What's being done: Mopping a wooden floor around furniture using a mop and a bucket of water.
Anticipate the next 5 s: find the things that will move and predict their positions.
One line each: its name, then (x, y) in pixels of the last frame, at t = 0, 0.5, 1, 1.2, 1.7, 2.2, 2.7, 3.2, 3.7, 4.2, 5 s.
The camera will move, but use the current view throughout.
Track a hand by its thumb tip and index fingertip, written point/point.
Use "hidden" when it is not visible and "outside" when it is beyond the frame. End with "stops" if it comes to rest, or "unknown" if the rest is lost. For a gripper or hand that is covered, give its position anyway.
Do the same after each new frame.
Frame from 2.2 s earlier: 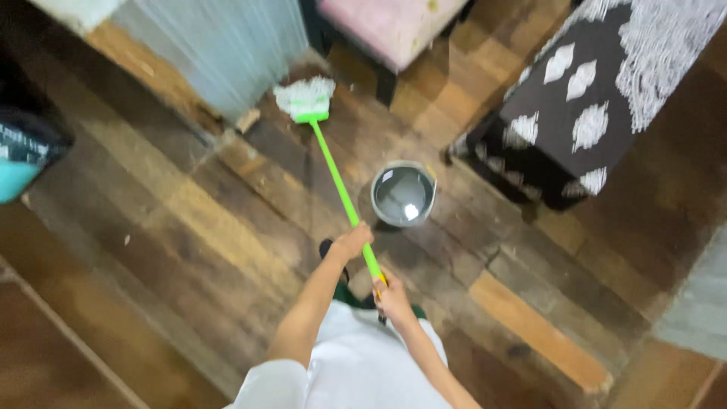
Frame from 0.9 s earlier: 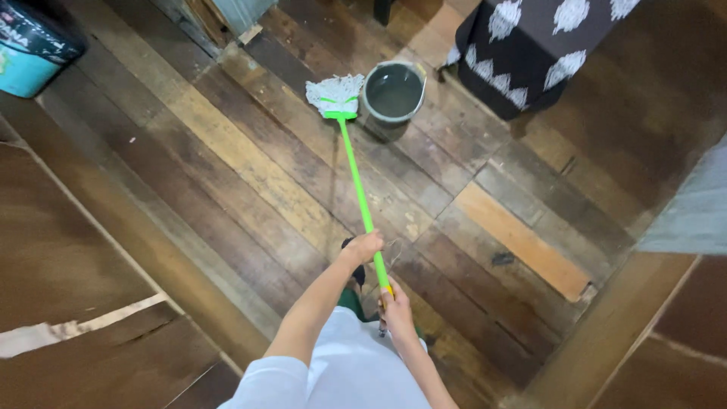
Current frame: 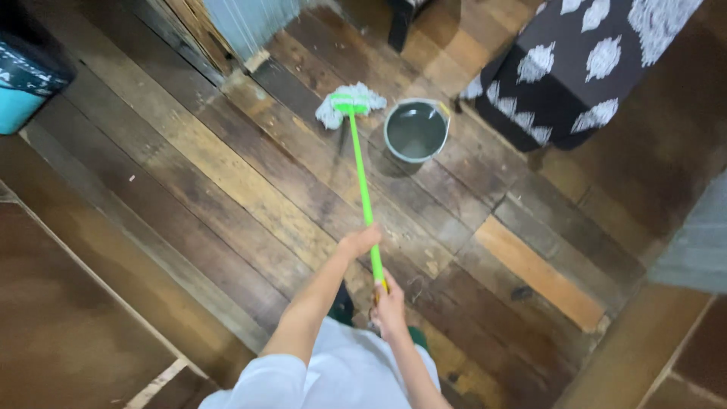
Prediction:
green-handled string mop: (363, 185) (347, 125) (329, 53) (320, 41) (316, 47) (344, 130) (357, 174) (365, 201) (364, 199) (338, 148) (304, 53)
left hand: (377, 235)/(377, 237) (365, 184)/(364, 188) (351, 117)/(351, 120) (339, 108)/(340, 112) (333, 115)/(339, 117) (366, 189)/(366, 190) (379, 230)/(382, 228) (391, 261)/(397, 262) (391, 251)/(394, 251) (375, 200)/(376, 205) (344, 117)/(344, 118)
right hand: (378, 282)/(380, 267) (365, 203)/(363, 194) (349, 123)/(351, 112) (334, 102)/(336, 96) (331, 120)/(334, 113) (364, 214)/(363, 206) (389, 272)/(387, 256) (405, 313)/(405, 293) (404, 295)/(402, 279) (380, 231)/(378, 218) (339, 118)/(339, 111)

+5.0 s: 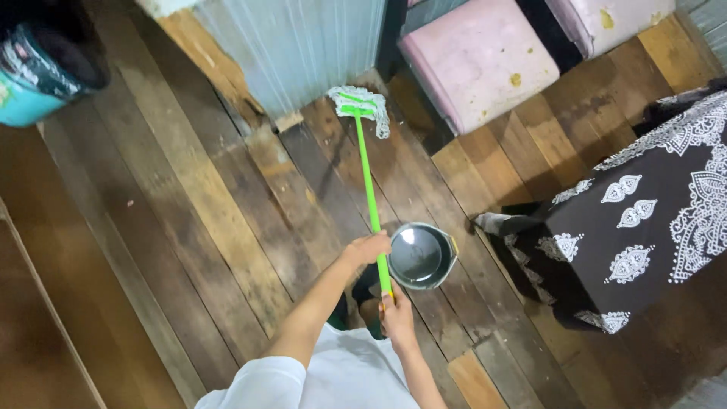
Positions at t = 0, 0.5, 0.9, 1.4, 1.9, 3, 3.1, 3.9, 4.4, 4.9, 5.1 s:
green-handled string mop: (370, 192) (377, 190) (373, 227) (375, 305) (389, 380) (367, 263) (371, 247) (388, 165) (384, 182) (375, 275) (370, 308)
left hand: (385, 254)/(384, 255) (394, 248)/(393, 250) (379, 278)/(381, 281) (384, 358)/(385, 361) outside (360, 325)/(362, 328) (371, 314)/(368, 315) (390, 229)/(386, 230) (381, 243)/(382, 246) (378, 332)/(380, 336) (374, 359)/(377, 363)
right hand: (385, 293)/(386, 276) (398, 288)/(398, 271) (382, 338)/(383, 317) outside outside (348, 390)/(358, 368) (355, 372)/(364, 351) (389, 256)/(394, 242) (382, 283)/(384, 267) (378, 400)/(380, 373) outside

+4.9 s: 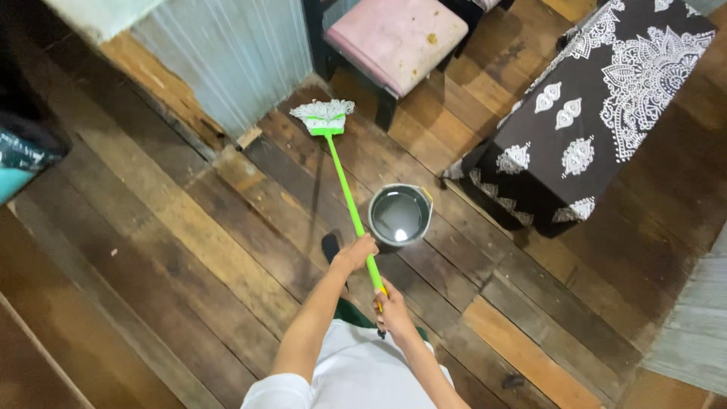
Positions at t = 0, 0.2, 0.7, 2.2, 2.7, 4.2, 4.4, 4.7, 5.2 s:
green-handled string mop: (348, 198) (352, 228) (354, 292) (341, 229) (347, 161) (285, 180) (280, 199) (281, 223) (312, 182)
left hand: (368, 256)/(371, 258) (372, 283)/(376, 286) (371, 351)/(376, 351) (348, 287)/(349, 290) (357, 224)/(356, 224) (261, 247)/(262, 247) (257, 261)/(254, 257) (249, 282)/(248, 283) (261, 242)/(263, 243)
right hand: (377, 292)/(375, 276) (378, 329)/(376, 311) outside/(375, 401) (336, 330)/(343, 312) (345, 242)/(350, 232) (221, 271)/(233, 263) (202, 288)/(220, 278) (180, 306)/(197, 295) (215, 249)/(206, 255)

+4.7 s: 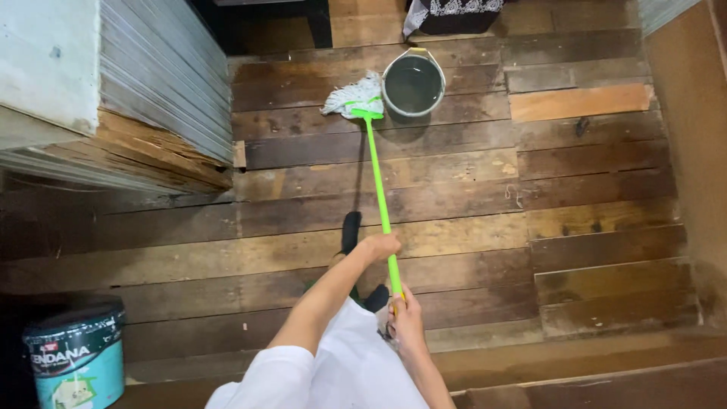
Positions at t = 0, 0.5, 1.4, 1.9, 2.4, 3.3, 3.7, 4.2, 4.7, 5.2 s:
green-handled string mop: (378, 186) (360, 139) (352, 28) outside outside (360, 80) (365, 89) (358, 58) (354, 15) outside
left hand: (390, 251)/(390, 252) (365, 220)/(366, 220) (350, 110)/(355, 110) (344, 65)/(348, 62) (338, 37)/(342, 37) (367, 167)/(366, 170) (364, 176)/(364, 174) (361, 146)/(360, 147) (361, 104)/(360, 106) (353, 37)/(355, 41)
right hand: (396, 295)/(393, 281) (362, 246)/(358, 257) (351, 109)/(346, 115) (342, 52)/(341, 61) (335, 30)/(334, 44) (365, 176)/(362, 186) (357, 187)/(352, 199) (351, 154)/(346, 161) (352, 100)/(351, 110) (343, 16)/(342, 26)

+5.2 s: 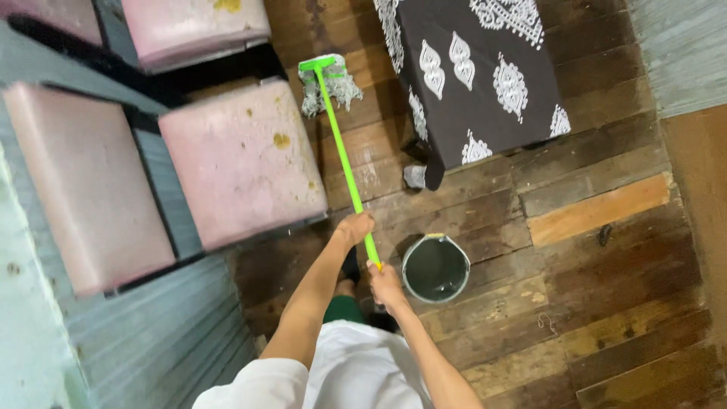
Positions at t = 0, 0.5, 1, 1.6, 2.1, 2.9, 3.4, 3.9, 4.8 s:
green-handled string mop: (342, 151) (352, 177) (380, 277) (409, 363) (425, 396) (396, 330) (390, 278) (381, 183) (381, 181)
left hand: (365, 225)/(367, 226) (378, 254)/(379, 253) (406, 328)/(405, 326) outside outside (401, 388)/(397, 386) (398, 344)/(398, 344) (393, 257)/(393, 257) (395, 256)/(395, 256)
right hand: (369, 261)/(371, 274) (390, 299)/(390, 309) (419, 395)/(418, 404) outside outside outside (404, 402)/outside (401, 299)/(401, 308) (405, 298)/(406, 310)

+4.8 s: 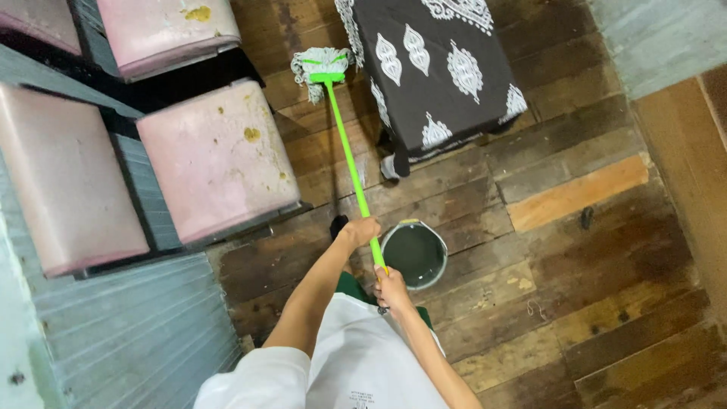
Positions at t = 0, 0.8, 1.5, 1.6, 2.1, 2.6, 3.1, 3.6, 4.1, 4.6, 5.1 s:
green-handled string mop: (350, 159) (368, 296) (387, 379) (387, 384) (377, 361) (354, 286) (343, 221) (323, 135) (306, 110) (328, 190) (347, 263)
left hand: (372, 236)/(373, 236) (379, 361)/(379, 362) outside outside outside (380, 347)/(379, 348) (367, 276)/(367, 275) (364, 207)/(360, 210) (332, 185)/(344, 180) (365, 250)/(365, 248) (379, 318)/(382, 315)
right hand: (377, 266)/(379, 277) outside outside outside outside outside (368, 321)/(369, 330) (362, 232)/(364, 242) (338, 194)/(340, 205) (368, 290)/(370, 300) (390, 374)/(392, 383)

